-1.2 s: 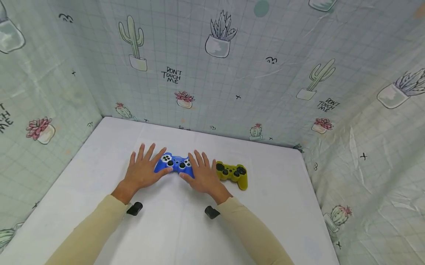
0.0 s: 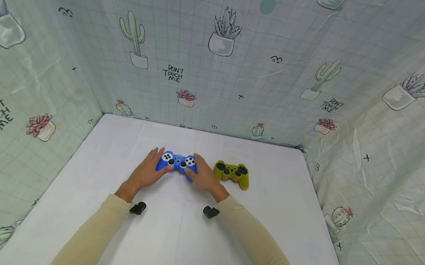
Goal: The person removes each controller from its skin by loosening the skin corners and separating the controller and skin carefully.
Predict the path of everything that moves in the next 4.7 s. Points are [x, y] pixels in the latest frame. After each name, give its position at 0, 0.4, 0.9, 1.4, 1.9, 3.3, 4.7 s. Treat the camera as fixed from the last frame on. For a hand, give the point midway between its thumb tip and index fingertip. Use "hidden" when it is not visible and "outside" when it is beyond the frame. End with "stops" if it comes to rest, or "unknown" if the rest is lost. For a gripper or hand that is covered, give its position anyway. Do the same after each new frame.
left hand: [166, 158] [163, 156] [159, 153] [157, 156] [157, 157] [161, 153] [161, 152]
right hand: [188, 161] [192, 160] [195, 160] [193, 162] [192, 162] [196, 157] [195, 156]

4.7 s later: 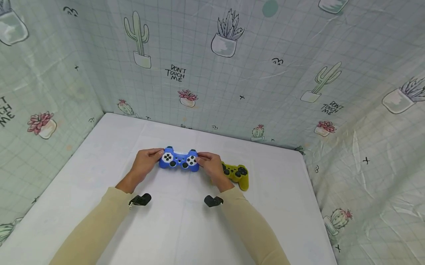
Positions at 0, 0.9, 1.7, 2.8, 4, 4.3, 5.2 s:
white game controller in blue skin: [179, 160] [180, 159] [179, 158] [175, 165] [175, 167] [175, 168] [173, 170]
left hand: [161, 151] [161, 152] [161, 152] [159, 158] [162, 165] [163, 168] [161, 173]
right hand: [195, 157] [194, 157] [193, 158] [187, 169] [186, 174] [186, 176] [184, 178]

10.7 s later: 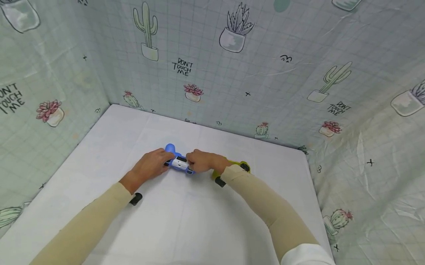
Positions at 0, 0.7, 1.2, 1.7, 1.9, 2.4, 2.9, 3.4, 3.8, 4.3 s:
right hand: [188, 166] [192, 167] [198, 168] [197, 168] [195, 167] [185, 171] [188, 167] stops

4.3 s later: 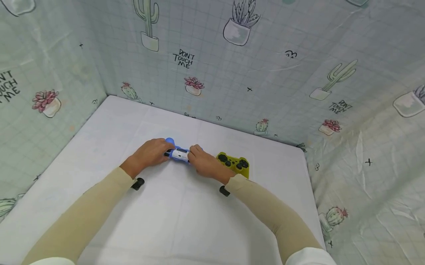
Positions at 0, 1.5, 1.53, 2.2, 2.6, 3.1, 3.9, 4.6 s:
right hand: [189, 161] [201, 162] [201, 163] [204, 161] [201, 156] [188, 156] stops

